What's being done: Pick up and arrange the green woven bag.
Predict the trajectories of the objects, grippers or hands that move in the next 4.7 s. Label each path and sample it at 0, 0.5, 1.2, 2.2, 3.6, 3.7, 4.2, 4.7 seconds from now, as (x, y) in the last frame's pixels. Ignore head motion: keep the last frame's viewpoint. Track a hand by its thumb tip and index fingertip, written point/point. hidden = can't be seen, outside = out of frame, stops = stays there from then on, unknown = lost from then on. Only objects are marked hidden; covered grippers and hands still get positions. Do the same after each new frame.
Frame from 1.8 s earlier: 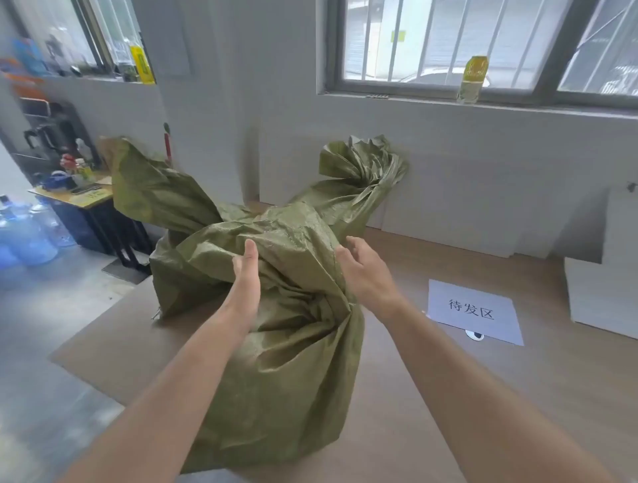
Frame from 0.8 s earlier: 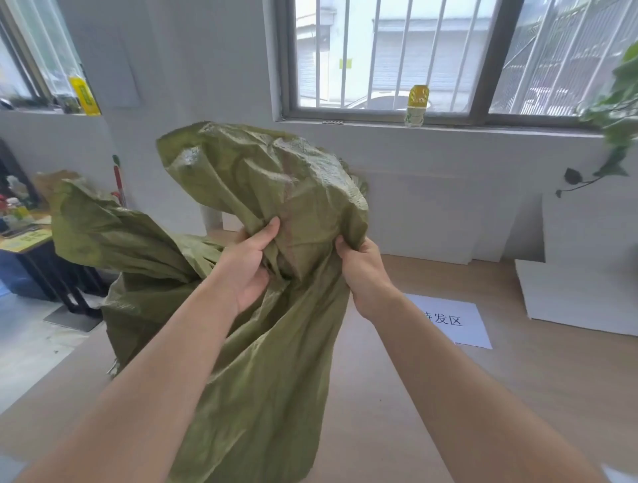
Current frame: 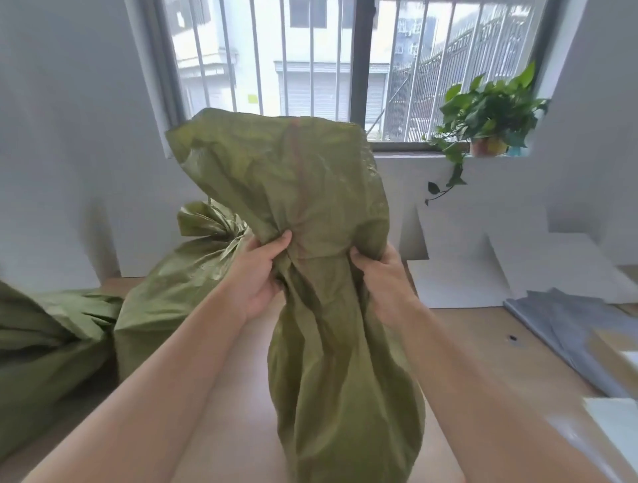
green woven bag: (324, 304) (366, 281) (346, 276) (338, 301) (352, 300) (351, 300) (360, 305) (358, 310)
left hand: (293, 236)/(293, 223) (343, 220)/(336, 215) (267, 208)/(253, 198) (235, 187)/(251, 184) (361, 195)/(337, 195) (354, 201)/(339, 195) (352, 186)/(373, 192) (350, 163)/(363, 174)
right hand: (350, 251)/(348, 237) (395, 199)/(378, 209) (407, 183)/(440, 180) (395, 205)/(423, 181) (378, 190)/(369, 187) (377, 190)/(367, 186) (361, 176)/(351, 179) (350, 174)/(338, 169)

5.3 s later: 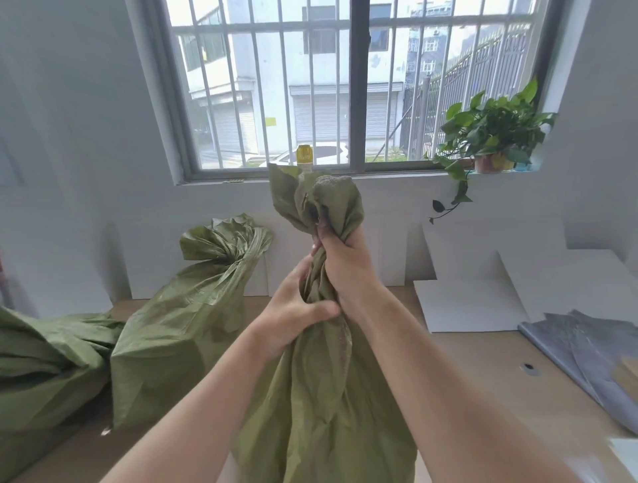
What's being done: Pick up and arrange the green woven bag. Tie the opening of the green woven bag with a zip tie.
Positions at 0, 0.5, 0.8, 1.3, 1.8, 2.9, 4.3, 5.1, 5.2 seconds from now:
green woven bag: (324, 354) (326, 355) (327, 357) (339, 366) (347, 389) (442, 443) (488, 432) (488, 421) (486, 423)
clear packet of zip ties: hidden hidden hidden (577, 465) (577, 465) outside outside stops
left hand: (351, 307)/(335, 263) (337, 301)/(332, 305) (329, 314)/(328, 315) (355, 307)/(353, 327) (359, 303)/(361, 313) (463, 354)/(469, 363) (562, 413)/(565, 424) (549, 404)/(557, 414) (546, 403)/(552, 413)
right hand: (319, 216)/(312, 220) (305, 222)/(298, 220) (297, 243)/(298, 231) (314, 229)/(325, 246) (457, 261)/(433, 266) (611, 476)/(592, 461) outside outside outside

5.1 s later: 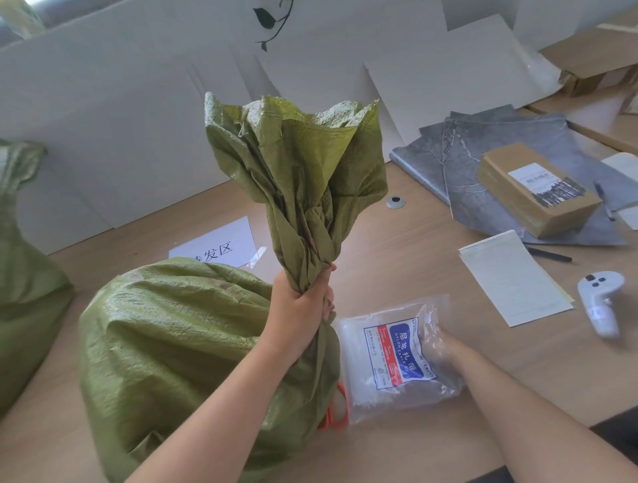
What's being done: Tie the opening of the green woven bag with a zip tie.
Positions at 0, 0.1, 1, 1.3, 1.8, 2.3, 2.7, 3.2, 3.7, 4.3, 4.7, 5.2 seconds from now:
green woven bag: (224, 329) (224, 330) (209, 326) (186, 319) (49, 335) outside outside outside outside outside outside outside
clear packet of zip ties: (395, 357) (393, 356) (393, 356) (358, 357) stops
white zip tie: hidden hidden hidden (444, 290) (54, 150) outside outside outside outside outside outside outside
left hand: (324, 265)/(331, 275) (321, 264)/(329, 275) (304, 254)/(311, 266) (272, 239)/(281, 251) (47, 187)/(64, 215) outside outside outside outside outside outside outside
right hand: (421, 311)/(397, 358) (418, 311)/(396, 357) (429, 336)/(422, 344) (461, 299)/(466, 304) (66, 154)/(83, 169) outside outside outside outside outside outside outside

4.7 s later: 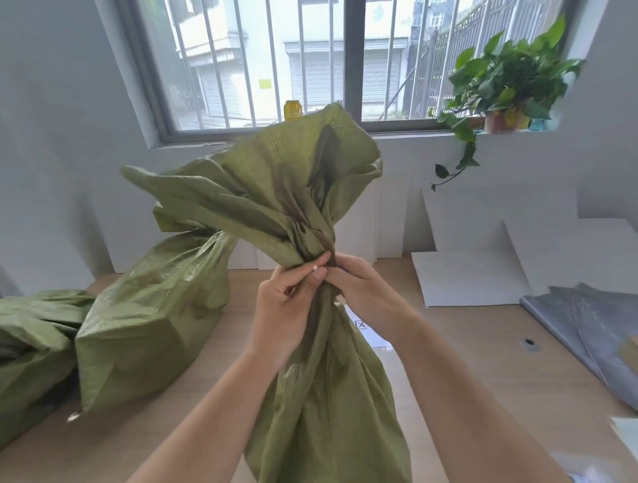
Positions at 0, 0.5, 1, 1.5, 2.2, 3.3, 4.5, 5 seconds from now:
green woven bag: (324, 344) (324, 344) (316, 346) (312, 349) (317, 366) (320, 360) (317, 345) (315, 351)
white zip tie: (316, 268) (306, 269) (292, 283) (288, 287) (303, 283) (307, 277) (313, 273) (311, 278)
left hand: (318, 270)/(326, 254) (313, 273)/(320, 260) (310, 293)/(316, 282) (305, 291)/(311, 287) (301, 285)/(307, 270) (301, 286)/(320, 272) (310, 282)/(312, 272) (306, 285)/(308, 276)
right hand: (323, 270)/(302, 271) (348, 268)/(335, 260) (302, 298)/(291, 302) (305, 299)/(298, 304) (327, 285)/(323, 285) (324, 278)/(321, 271) (327, 271)/(320, 272) (325, 277)/(317, 277)

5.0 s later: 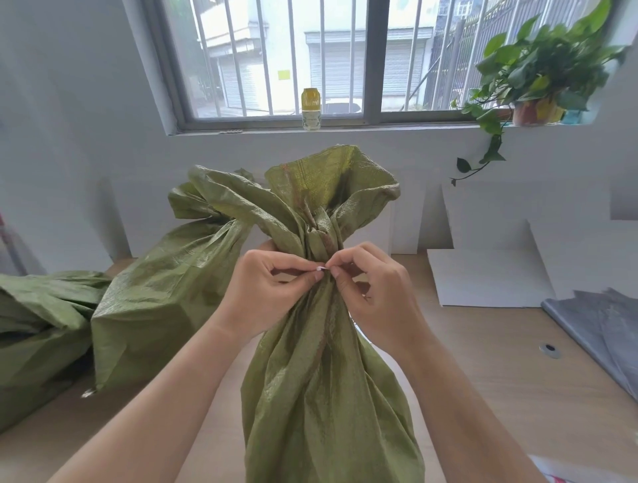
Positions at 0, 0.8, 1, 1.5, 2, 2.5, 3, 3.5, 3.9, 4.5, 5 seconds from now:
green woven bag: (324, 344) (325, 341) (323, 340) (320, 330) (317, 330) (318, 328) (317, 323) (317, 326) (316, 327) (319, 323) (313, 326)
left hand: (318, 276)/(320, 266) (301, 276)/(319, 265) (309, 274)/(316, 265) (314, 267)/(316, 265) (312, 267)/(315, 263) (314, 265)/(317, 264) (314, 264)/(320, 270) (316, 266)/(317, 269) (311, 267)/(317, 273) (315, 268)/(321, 275) (308, 267)/(312, 270)
right hand: (338, 267)/(330, 268) (339, 267)/(335, 264) (337, 266)/(331, 264) (337, 261)/(330, 260) (335, 261)/(330, 260) (335, 261)/(329, 259) (350, 273)/(327, 265) (346, 268)/(324, 260) (351, 271)/(324, 261) (348, 271)/(325, 263) (323, 266)/(320, 260)

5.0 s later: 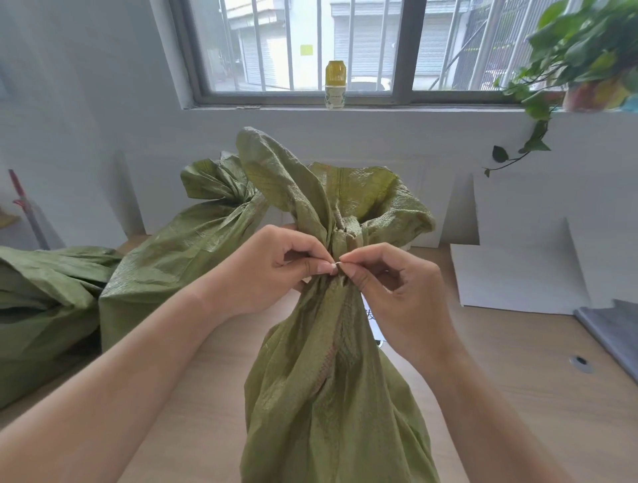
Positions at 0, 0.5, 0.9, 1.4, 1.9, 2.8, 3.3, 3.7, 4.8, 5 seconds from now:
green woven bag: (331, 339) (333, 342) (336, 336) (337, 333) (338, 328) (330, 330) (332, 335) (335, 336) (337, 354) (337, 353)
white zip tie: (337, 264) (336, 269) (337, 268) (335, 274) (339, 272) (328, 273) (329, 281) (328, 286) (340, 296) (339, 290)
left hand: (328, 268)/(332, 272) (327, 273)/(330, 270) (335, 267)/(333, 263) (317, 276)/(331, 272) (324, 274)/(338, 269) (322, 274)/(323, 274) (308, 280)/(306, 282) (309, 288)/(306, 292) (327, 314)/(325, 298) (338, 324)/(333, 295)
right hand: (346, 268)/(344, 262) (348, 272)/(344, 263) (355, 265)/(348, 264) (356, 275)/(345, 277) (348, 274)/(343, 270) (334, 278)/(359, 273) (348, 282)/(368, 286) (344, 290)/(359, 279) (355, 297)/(367, 293) (352, 292)/(356, 284)

